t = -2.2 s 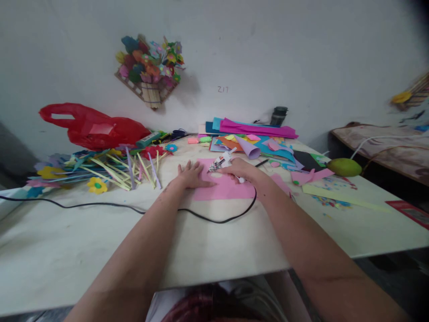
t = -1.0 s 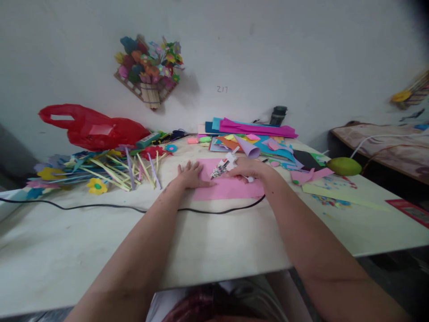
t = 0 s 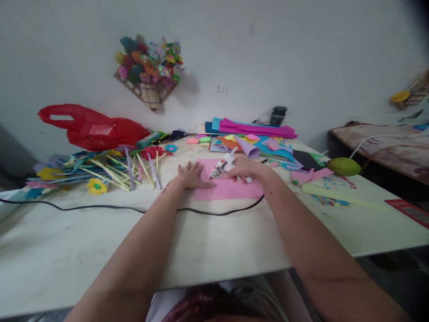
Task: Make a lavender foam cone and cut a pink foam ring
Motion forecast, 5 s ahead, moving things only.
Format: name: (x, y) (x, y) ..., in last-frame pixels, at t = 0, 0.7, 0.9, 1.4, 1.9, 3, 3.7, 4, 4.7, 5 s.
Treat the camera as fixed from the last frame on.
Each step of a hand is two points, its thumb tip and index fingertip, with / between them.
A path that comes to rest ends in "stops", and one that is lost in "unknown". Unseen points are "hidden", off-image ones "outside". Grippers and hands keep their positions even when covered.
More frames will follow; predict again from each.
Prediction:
white hot glue gun: (225, 165) (230, 164) (231, 164) (227, 164) (231, 164) (235, 165) (230, 167) (229, 167) (238, 167) (236, 167)
right hand: (223, 178)/(230, 175) (231, 178)/(233, 171) (229, 178)/(233, 172) (227, 178)/(232, 172) (232, 178)/(236, 172) (232, 180)/(240, 178) (228, 182)/(236, 176) (226, 182)/(234, 177) (236, 181)/(246, 175) (236, 180)/(244, 175)

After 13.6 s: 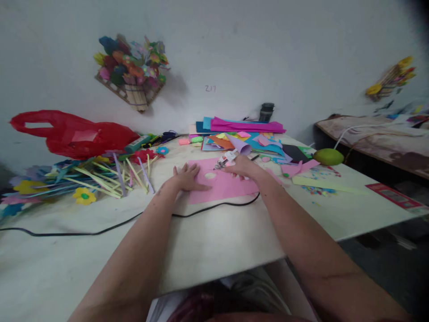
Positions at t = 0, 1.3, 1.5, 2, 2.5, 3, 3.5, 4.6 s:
white hot glue gun: (228, 159) (226, 160) (228, 160) (230, 146) (213, 141) (197, 147) (186, 151) (187, 153)
lavender foam cone: (240, 146) (240, 146) (240, 146) (240, 146) (240, 146) (240, 146) (239, 144) (199, 136)
right hand: (223, 170)/(230, 169) (222, 170)/(230, 165) (224, 171)/(229, 165) (224, 150)/(226, 156) (214, 136)/(206, 145) (205, 148)/(204, 155) (251, 148)/(249, 138) (216, 161)/(210, 147)

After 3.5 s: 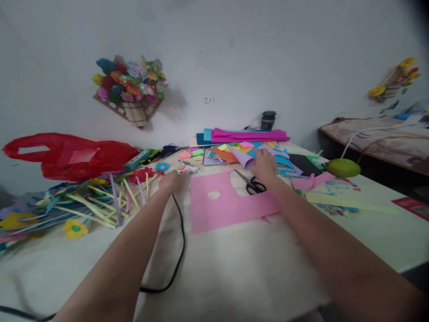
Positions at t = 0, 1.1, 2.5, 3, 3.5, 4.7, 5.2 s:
lavender foam cone: (244, 158) (200, 159) (211, 174) (212, 175) stops
left hand: (187, 170)/(178, 178) (208, 154)/(205, 156) (201, 167)/(209, 169) unknown
right hand: (257, 162)/(254, 151) (221, 181)/(212, 166) (209, 176)/(206, 164) (209, 179)/(208, 164) (210, 178)/(208, 162) (210, 187)/(207, 163) (211, 188)/(206, 166)

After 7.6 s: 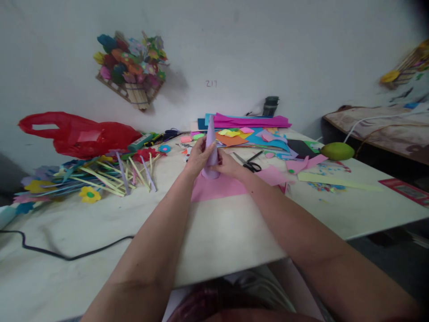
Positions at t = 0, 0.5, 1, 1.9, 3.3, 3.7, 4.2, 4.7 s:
lavender foam cone: (211, 150) (211, 151) (211, 150) (210, 150) (211, 154) (211, 154) (211, 154) (220, 155)
left hand: (215, 143)/(213, 138) (216, 141)/(215, 137) (216, 141)/(214, 136) (214, 141)/(213, 137) (198, 151)/(200, 153) (196, 152)/(198, 154) (200, 155)/(196, 154) (205, 158)/(202, 160)
right hand: (209, 168)/(208, 152) (208, 169)/(208, 152) (208, 169)/(208, 153) (205, 168)/(207, 151) (229, 175)/(229, 172) (225, 169)/(227, 167) (233, 166)/(230, 157) (236, 162)/(233, 156)

